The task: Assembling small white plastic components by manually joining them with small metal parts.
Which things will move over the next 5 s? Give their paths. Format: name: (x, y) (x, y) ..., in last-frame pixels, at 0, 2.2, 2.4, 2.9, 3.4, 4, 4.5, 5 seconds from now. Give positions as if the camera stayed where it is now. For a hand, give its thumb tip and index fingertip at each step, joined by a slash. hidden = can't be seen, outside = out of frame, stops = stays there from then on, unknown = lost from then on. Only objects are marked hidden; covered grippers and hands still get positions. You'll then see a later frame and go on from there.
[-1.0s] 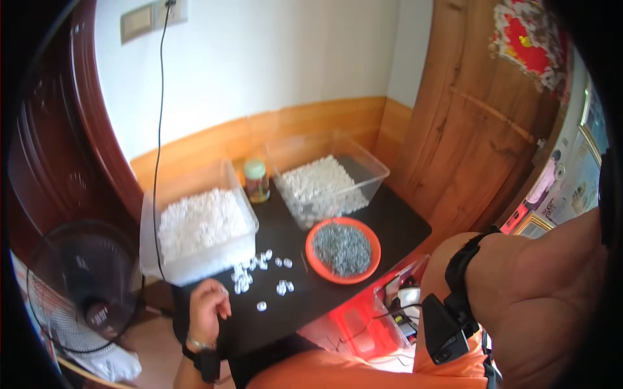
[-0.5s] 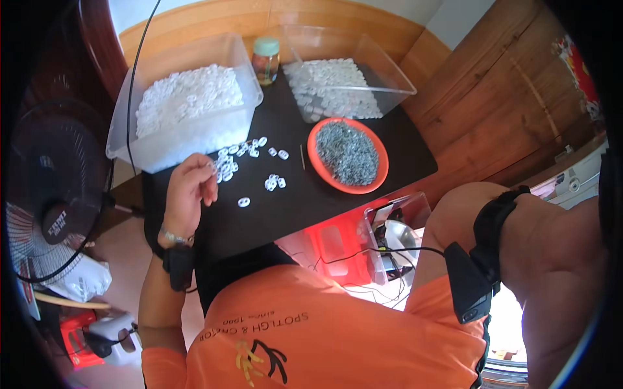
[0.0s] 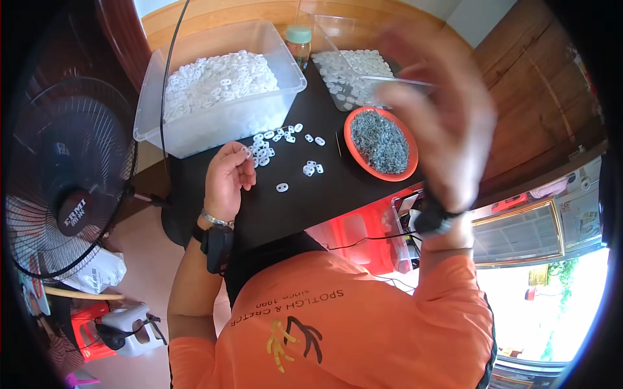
orange bowl of metal parts: (380, 144) (380, 144) (380, 144) (380, 144) (378, 141) (370, 142) (353, 143) (359, 141)

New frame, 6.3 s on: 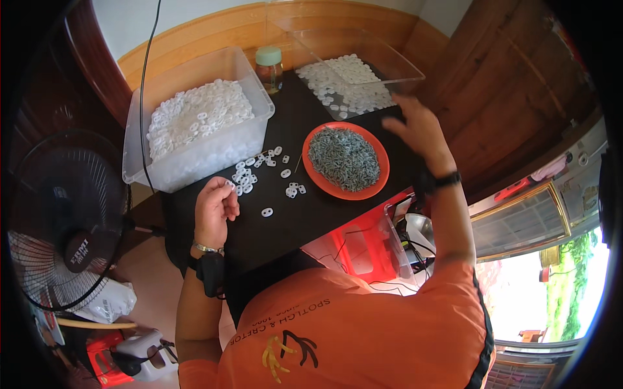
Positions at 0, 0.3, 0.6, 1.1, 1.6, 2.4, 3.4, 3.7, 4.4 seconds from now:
orange bowl of metal parts: (346, 160) (344, 160) (328, 150) (309, 141) stops
small white two-hole plastic insert: (231, 185) (238, 186) (235, 184) (237, 184) (248, 168) (246, 172) (248, 176) (251, 178) (239, 171)
left hand: (226, 184)/(231, 190) (235, 186)/(238, 193) (230, 185)/(234, 190) (233, 185)/(235, 192) (243, 171)/(249, 174) (242, 174)/(246, 179) (244, 176)/(251, 184) (248, 178)/(254, 186) (236, 172)/(243, 180)
right hand: (389, 125)/(395, 95) (376, 196)/(381, 155) (356, 188)/(367, 154) (336, 175)/(348, 147) (312, 151)/(308, 143) (308, 132)/(316, 133) (250, 164)/(258, 175) (251, 170)/(256, 176) (255, 165)/(260, 166)

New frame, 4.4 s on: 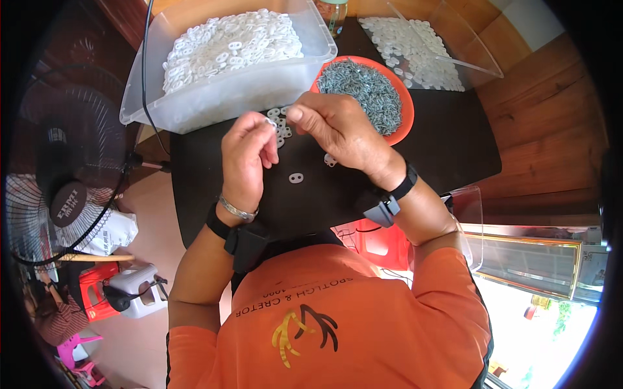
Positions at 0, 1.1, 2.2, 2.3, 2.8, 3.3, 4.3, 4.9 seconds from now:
small white two-hole plastic insert: (271, 123) (271, 132) (275, 134) (274, 134) (276, 135) (278, 135) (274, 129) (277, 134)
white oval two-hole plastic cover: (296, 178) (279, 121) (286, 121) (286, 121) (285, 124) (285, 126) (276, 126) (277, 131)
left hand: (266, 123)/(273, 134) (262, 130)/(273, 137) (269, 134)/(275, 143) (270, 135)/(274, 145) (271, 136)/(276, 146) (274, 137)/(278, 145) (264, 132)/(278, 135) (263, 129)/(279, 138)
right hand: (292, 118)/(299, 121) (290, 119)/(282, 112) (291, 119)/(281, 114) (291, 120)/(281, 115) (289, 122)/(282, 117) (289, 124)/(282, 119) (275, 147)/(272, 121) (278, 150)/(271, 124)

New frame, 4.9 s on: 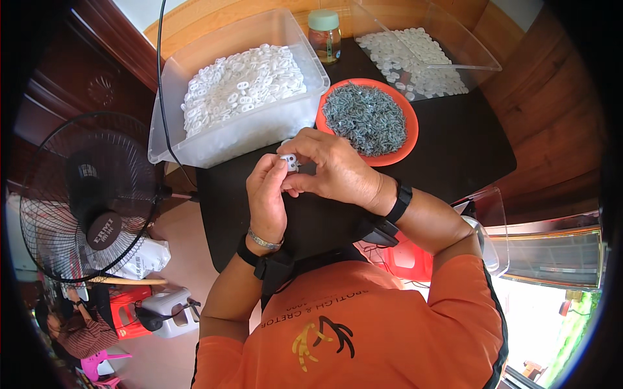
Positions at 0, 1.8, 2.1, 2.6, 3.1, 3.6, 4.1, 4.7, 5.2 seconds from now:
small white two-hole plastic insert: (289, 163) (377, 29) hidden hidden hidden hidden hidden hidden hidden
white oval two-hole plastic cover: (289, 160) (377, 27) hidden hidden hidden hidden hidden hidden hidden
left hand: (276, 160)/(292, 167) (261, 155)/(277, 167) (258, 151)/(273, 162) (256, 150)/(268, 158) (259, 148)/(271, 154) (317, 167)/(326, 153) (355, 164)/(352, 139) (329, 184)/(324, 160) (362, 160)/(350, 129)
right hand: (292, 178)/(282, 155) (376, 47)/(372, 29) (373, 64)/(368, 47) (314, 159)/(313, 153) (346, 157)/(336, 145) (356, 157)/(355, 156) (356, 150)/(356, 150) (357, 142)/(356, 143) (360, 138)/(359, 136)

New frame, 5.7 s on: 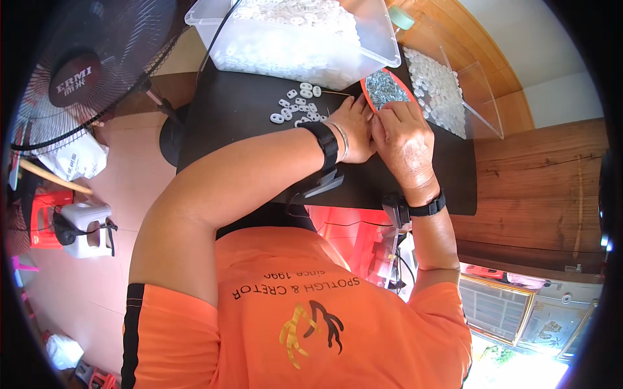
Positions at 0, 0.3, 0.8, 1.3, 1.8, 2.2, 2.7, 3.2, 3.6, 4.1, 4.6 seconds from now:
small white two-hole plastic insert: hidden hidden hidden hidden hidden (307, 97) (307, 95) (311, 94) (321, 85) (307, 82) (313, 87)
left hand: (378, 142)/(380, 111) (357, 140)/(361, 110) (319, 129)/(319, 96) (277, 56)/(289, 70) (279, 69)/(290, 83) (301, 82)/(305, 94) (305, 95)/(304, 100) (314, 98)/(311, 105) (318, 81)/(318, 97) (305, 78)/(305, 93) (309, 83)/(308, 99)
right hand: (383, 120)/(385, 118) (379, 122)/(382, 122) (371, 134)/(373, 131) (321, 121)/(324, 118) (310, 130)/(313, 127) (311, 105)/(315, 104) (313, 105)/(314, 102) (322, 99)/(326, 96) (355, 100)/(358, 91) (379, 116)/(381, 114) (379, 114)/(381, 114)

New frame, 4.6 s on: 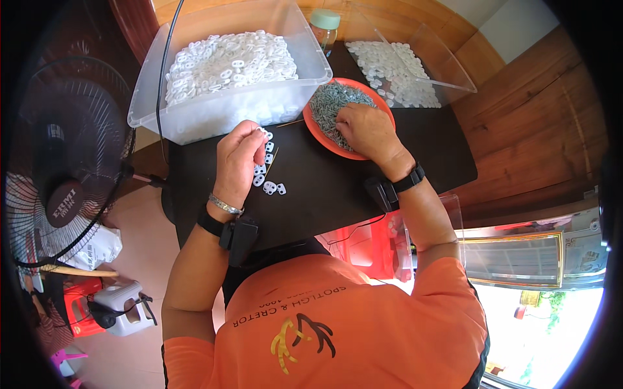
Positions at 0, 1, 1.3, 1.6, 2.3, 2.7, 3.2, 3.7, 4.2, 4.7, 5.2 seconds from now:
small white two-hole plastic insert: (264, 132) (273, 137) (269, 133) (272, 137) (271, 138) (269, 137) (258, 132) (239, 125) (238, 128) (248, 130) (253, 132)
white oval two-hole plastic cover: (270, 188) (270, 188) (270, 188) (270, 188) (270, 188) (270, 188) (270, 188) (269, 185) (267, 142) (273, 132) (268, 129)
small metal pin: hidden (314, 121) (277, 125) (275, 132) (273, 137) (271, 137) hidden hidden hidden hidden hidden
left hand: (259, 130)/(265, 144) (270, 135)/(277, 147) (267, 133)/(275, 143) (271, 137)/(276, 148) (271, 142)/(275, 152) (270, 142)/(272, 155) (258, 136)/(263, 146) (236, 126)/(243, 135) (232, 128)/(243, 135) (240, 130)/(252, 137) (246, 132)/(260, 140)
right hand: (342, 124)/(344, 123) (320, 116)/(316, 123) (284, 120)/(284, 126) (282, 126)/(283, 130) (280, 134)/(282, 134) (279, 137)/(280, 134) (281, 133)/(280, 131) (274, 191)/(269, 179) (273, 146)/(266, 136) (276, 135)/(271, 129) (273, 134)/(265, 124)

